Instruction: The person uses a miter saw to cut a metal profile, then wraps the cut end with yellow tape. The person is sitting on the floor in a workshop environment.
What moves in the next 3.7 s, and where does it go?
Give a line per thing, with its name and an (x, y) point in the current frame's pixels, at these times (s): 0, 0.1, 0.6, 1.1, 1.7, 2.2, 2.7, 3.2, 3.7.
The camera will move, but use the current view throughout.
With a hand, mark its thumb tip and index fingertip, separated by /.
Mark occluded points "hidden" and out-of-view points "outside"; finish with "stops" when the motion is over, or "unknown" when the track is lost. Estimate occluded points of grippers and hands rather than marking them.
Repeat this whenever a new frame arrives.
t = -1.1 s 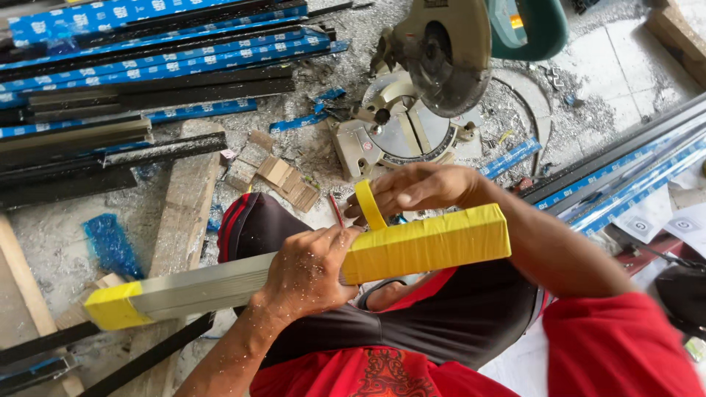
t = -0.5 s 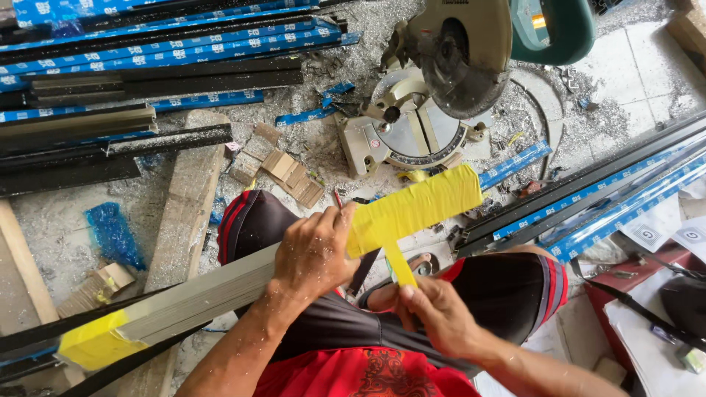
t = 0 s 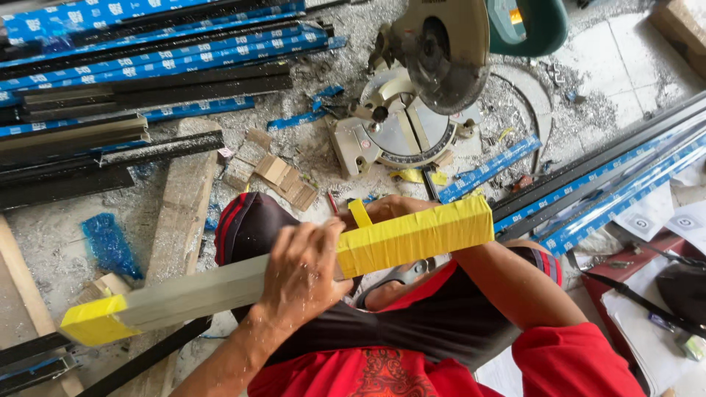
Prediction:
bundle of gray metal profiles with yellow-taped ends: (284, 273) (276, 277) (282, 280) (261, 278) (304, 283) (265, 283) (300, 276) (291, 291) (266, 284)
roll of yellow tape: (360, 215) (359, 212) (361, 222) (388, 266) (363, 238) (379, 242) (365, 241) (350, 240) (378, 294)
left hand: (354, 272)/(339, 236) (339, 268)/(323, 241) (336, 284)/(338, 253) (338, 275)/(333, 237) (343, 300)/(344, 259) (336, 281)/(337, 250) (350, 282)/(342, 244) (343, 305)/(346, 270) (341, 277)/(339, 243)
right hand: (362, 241)/(360, 248) (364, 228)/(354, 234) (399, 207)/(361, 229) (378, 260)/(375, 307) (390, 264)/(349, 256) (371, 222)/(349, 244) (362, 274)/(363, 294) (383, 233)/(347, 246) (375, 274)/(369, 304)

